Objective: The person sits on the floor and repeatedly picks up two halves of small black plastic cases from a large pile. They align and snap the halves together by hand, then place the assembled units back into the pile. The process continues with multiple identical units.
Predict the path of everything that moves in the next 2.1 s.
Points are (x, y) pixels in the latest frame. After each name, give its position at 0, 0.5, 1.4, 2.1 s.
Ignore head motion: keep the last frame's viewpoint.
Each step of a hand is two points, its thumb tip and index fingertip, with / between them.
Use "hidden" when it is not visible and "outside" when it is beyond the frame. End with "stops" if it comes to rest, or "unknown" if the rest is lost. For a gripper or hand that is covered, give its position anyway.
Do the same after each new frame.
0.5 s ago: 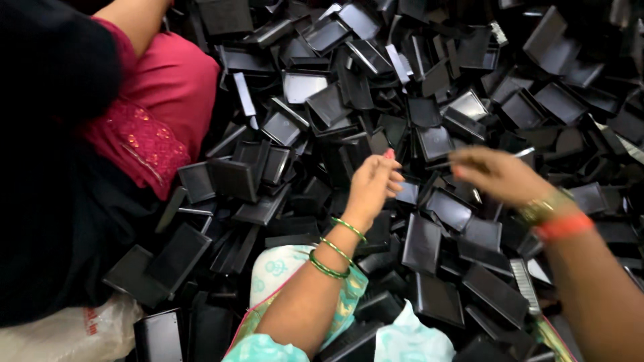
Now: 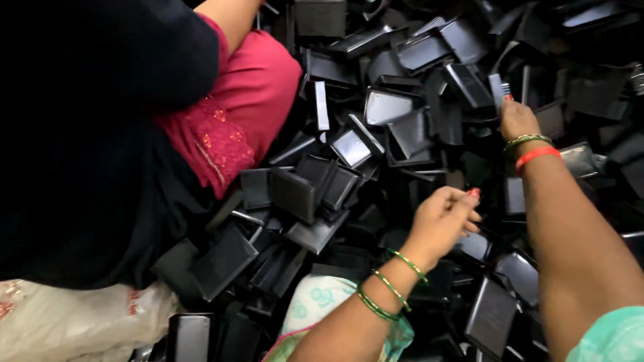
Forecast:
small stack of black plastic case halves: (502, 90) (487, 187) (459, 189) (487, 204)
left hand: (473, 197)/(472, 204) (492, 226)/(440, 170) (474, 211)/(451, 158) (476, 218)/(477, 185)
right hand: (500, 92)/(492, 87) (509, 167)/(517, 154) (530, 230)/(538, 196) (499, 199)/(509, 174)

